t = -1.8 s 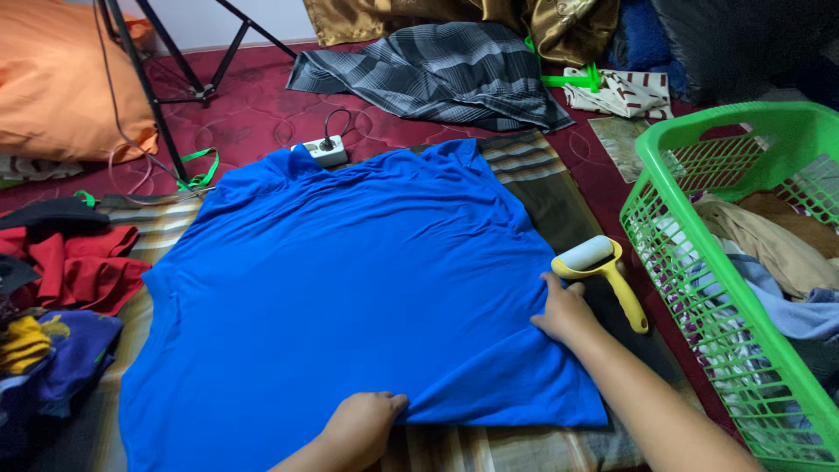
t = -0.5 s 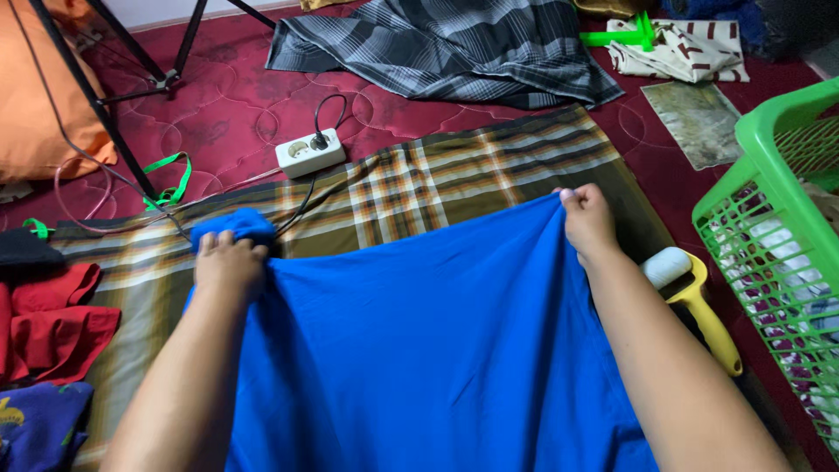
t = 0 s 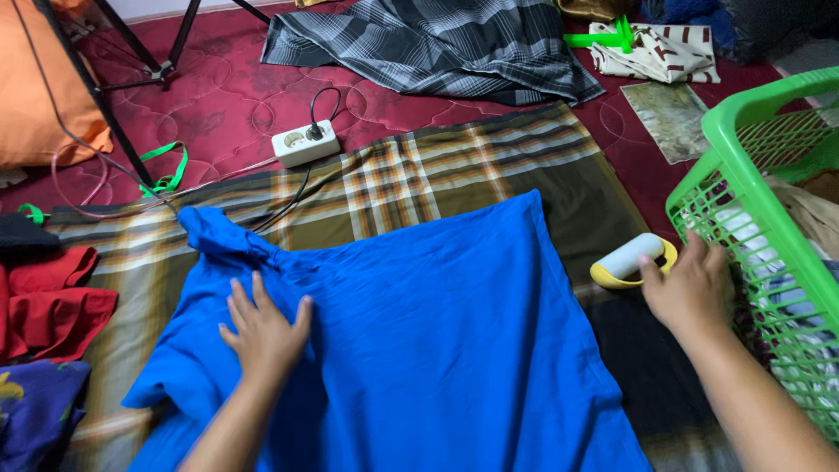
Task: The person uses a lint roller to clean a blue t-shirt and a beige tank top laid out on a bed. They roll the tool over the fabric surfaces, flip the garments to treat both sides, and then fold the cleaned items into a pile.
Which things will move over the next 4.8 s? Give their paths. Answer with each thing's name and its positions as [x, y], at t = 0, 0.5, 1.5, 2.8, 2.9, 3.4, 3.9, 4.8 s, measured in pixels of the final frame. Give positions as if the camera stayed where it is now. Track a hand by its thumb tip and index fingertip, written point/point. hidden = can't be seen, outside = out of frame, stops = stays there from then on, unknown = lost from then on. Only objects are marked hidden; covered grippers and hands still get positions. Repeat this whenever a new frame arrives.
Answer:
yellow lint roller: [645, 266] [427, 463] [593, 253] [565, 229] [558, 212] [390, 278] [391, 379] [583, 366]
left hand: [305, 307]/[255, 282] [208, 362]/[185, 372] [209, 361]/[193, 342] [236, 360]/[228, 329] [236, 355]/[226, 328] [227, 360]/[206, 329] [253, 348]/[234, 327] [403, 377]/[380, 345]
right hand: [639, 259]/[681, 236] [429, 471]/[452, 446] [566, 244]/[588, 248] [547, 212]/[564, 214] [537, 196]/[559, 204] [394, 265]/[404, 261] [404, 361]/[407, 351] [566, 350]/[572, 349]

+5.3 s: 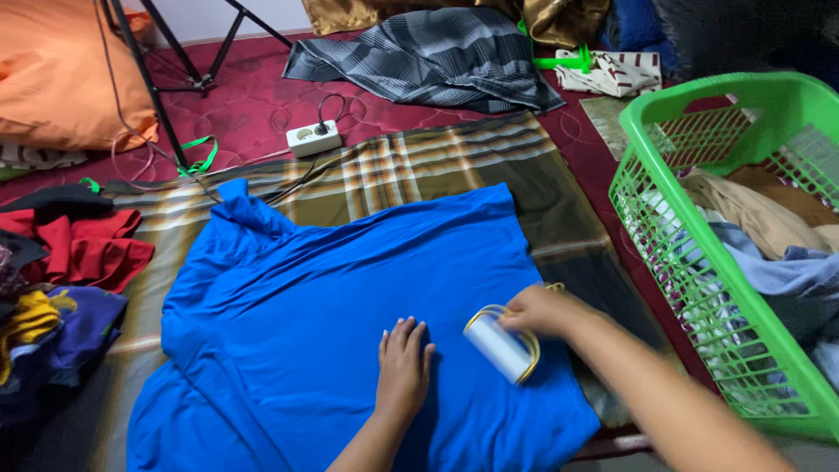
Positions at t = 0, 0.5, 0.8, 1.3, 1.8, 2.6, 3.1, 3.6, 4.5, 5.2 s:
blue t-shirt: [354, 334] [354, 334] [342, 341] [279, 323] [221, 295] [215, 311] [98, 212] outside [22, 221] [22, 221]
yellow lint roller: [511, 338] [575, 263] [592, 267] stops
left hand: [433, 347]/[419, 321] [437, 364]/[424, 364] [371, 316]/[363, 323] outside/[29, 153] outside outside outside outside [29, 270]/outside [476, 377]/[460, 338]
right hand: [507, 323]/[518, 323] [568, 249]/[591, 243] [517, 335]/[544, 329] [289, 326]/[277, 270] [241, 323]/[244, 328] [189, 295]/[203, 275] outside outside [290, 248]/[282, 212] [588, 296]/[608, 248]

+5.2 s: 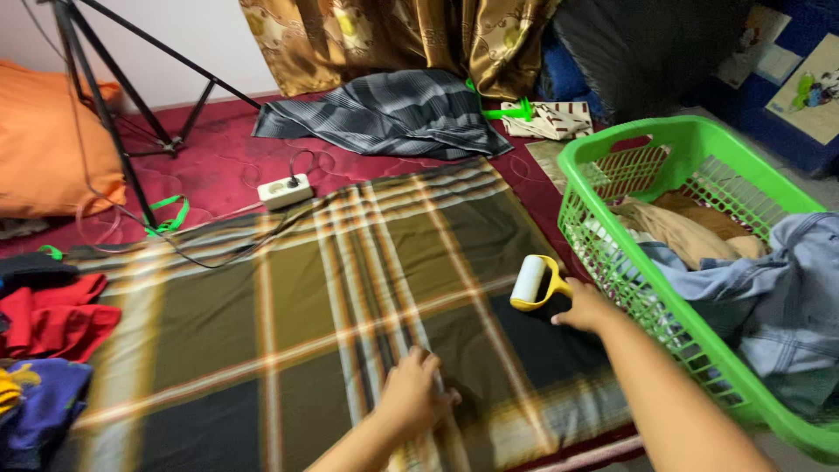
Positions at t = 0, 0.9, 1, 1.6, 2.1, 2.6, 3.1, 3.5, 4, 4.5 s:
beige tank top: [682, 232] [682, 232] [682, 232] [682, 232] [682, 232] [699, 204] [482, 207] [404, 292] [320, 346] [386, 309]
left hand: [455, 400]/[438, 364] [549, 466]/[553, 452] outside/[554, 459] [573, 302]/[581, 284] [655, 320]/[671, 291] [649, 331]/[673, 292] [473, 230]/[461, 200] [330, 281]/[329, 258] [335, 278]/[336, 251] [267, 284]/[263, 274]
right hand: [556, 318]/[570, 272] [596, 318]/[604, 310] [591, 317]/[605, 307] [664, 296]/[672, 283] [659, 275]/[713, 250] [769, 183]/[751, 187] [593, 168]/[572, 173] [501, 194]/[494, 205] [352, 316]/[344, 273] [461, 234]/[459, 221]

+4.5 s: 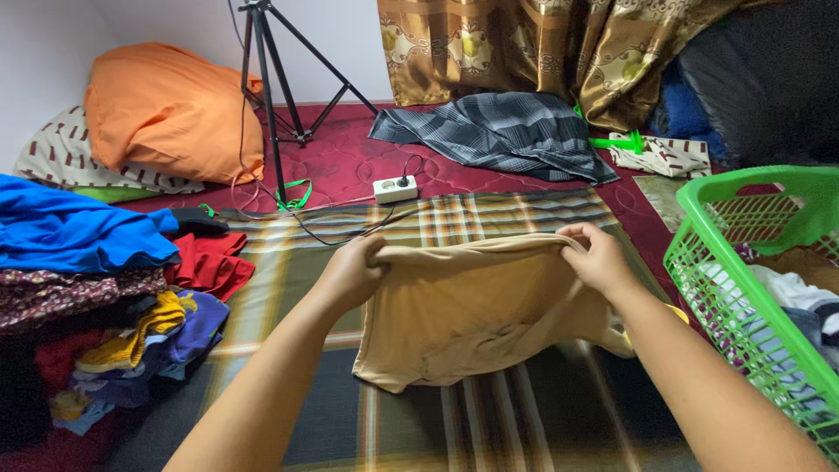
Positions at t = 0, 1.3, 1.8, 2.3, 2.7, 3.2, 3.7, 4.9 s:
beige tank top: [478, 308] [492, 306] [458, 268] [383, 188] [460, 256] [473, 292] [477, 284] [490, 300]
left hand: [387, 264]/[383, 255] [376, 288]/[368, 272] [268, 211]/[250, 201] [236, 112]/[187, 68] [486, 332]/[491, 319] [484, 342]/[465, 322] [471, 373]/[464, 367] [336, 253]/[337, 254]
right hand: [561, 249]/[559, 237] [614, 274]/[606, 259] [663, 214]/[649, 211] [595, 102]/[585, 93] [539, 251]/[523, 211] [538, 310]/[533, 319] [474, 408]/[483, 372] [627, 235]/[627, 230]

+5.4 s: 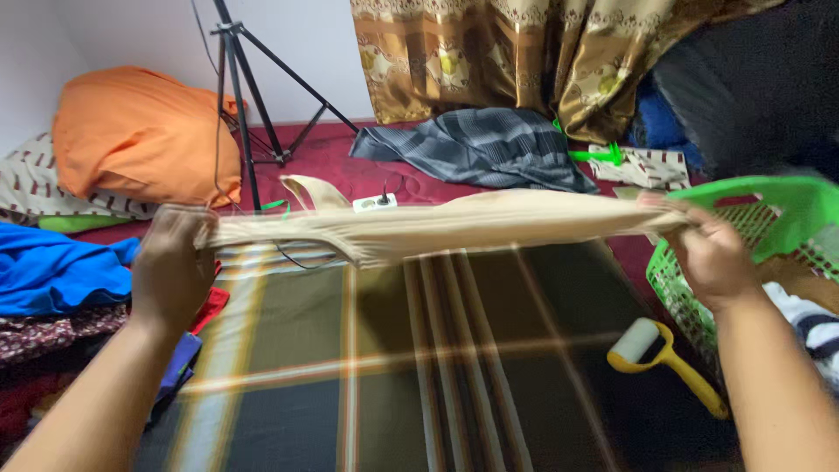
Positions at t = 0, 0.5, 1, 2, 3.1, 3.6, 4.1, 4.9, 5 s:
yellow lint roller: [655, 354] [655, 354] [622, 352] [551, 347] [422, 373] [606, 342] [396, 375] [441, 295] [541, 291]
beige tank top: [446, 226] [461, 323] [460, 331] stops
left hand: [210, 229]/[207, 220] [261, 421]/[269, 418] [294, 415]/[269, 393] [287, 433]/[277, 412] [426, 401]/[431, 393] [426, 397]/[437, 380] [380, 433]/[367, 352] [359, 395]/[336, 345] [359, 390]/[341, 343]
right hand: [678, 234]/[652, 207] [625, 361]/[620, 367] [663, 344]/[686, 355] [604, 329]/[633, 346] [476, 377]/[489, 392] [665, 336]/[679, 365] [426, 369]/[439, 382] [480, 301]/[476, 301] [573, 283]/[591, 296]

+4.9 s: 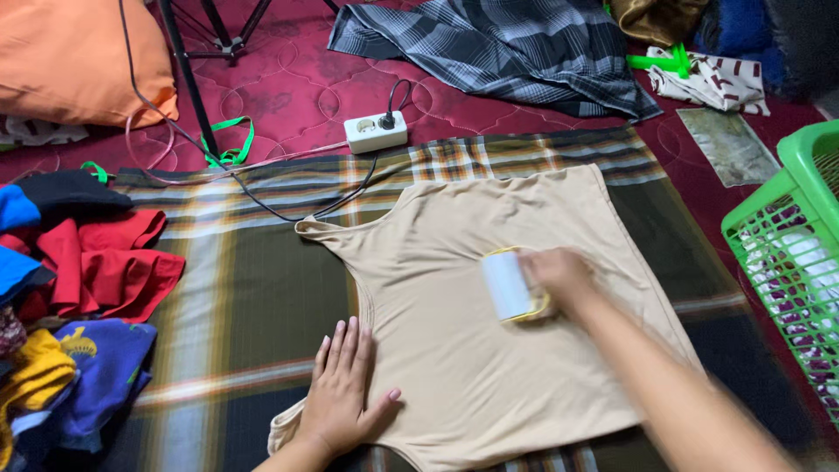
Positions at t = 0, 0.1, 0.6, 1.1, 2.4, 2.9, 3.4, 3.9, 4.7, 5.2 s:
yellow lint roller: [524, 283] [643, 271] [424, 335] [485, 221] [654, 248] [710, 341] [677, 372] [782, 366] stops
beige tank top: [492, 315] [492, 315] [492, 315] [492, 315] [492, 315] [492, 315] [492, 315] [504, 306] [614, 405] [512, 349]
left hand: [394, 392]/[360, 328] [394, 387]/[367, 327] [345, 235]/[312, 214] [306, 224]/[296, 225] [421, 268]/[403, 229] [491, 373]/[469, 329] [524, 434]/[531, 401] [453, 399]/[451, 380] [434, 428]/[458, 401] [372, 240]/[338, 211]
right hand: [531, 264]/[522, 262] [643, 241]/[659, 256] [412, 312]/[423, 319] [498, 200]/[491, 202] [647, 230]/[664, 247] [679, 307]/[687, 326] [661, 328]/[669, 347] [656, 368]/[682, 308] [834, 383]/[774, 371] [628, 234]/[656, 204]

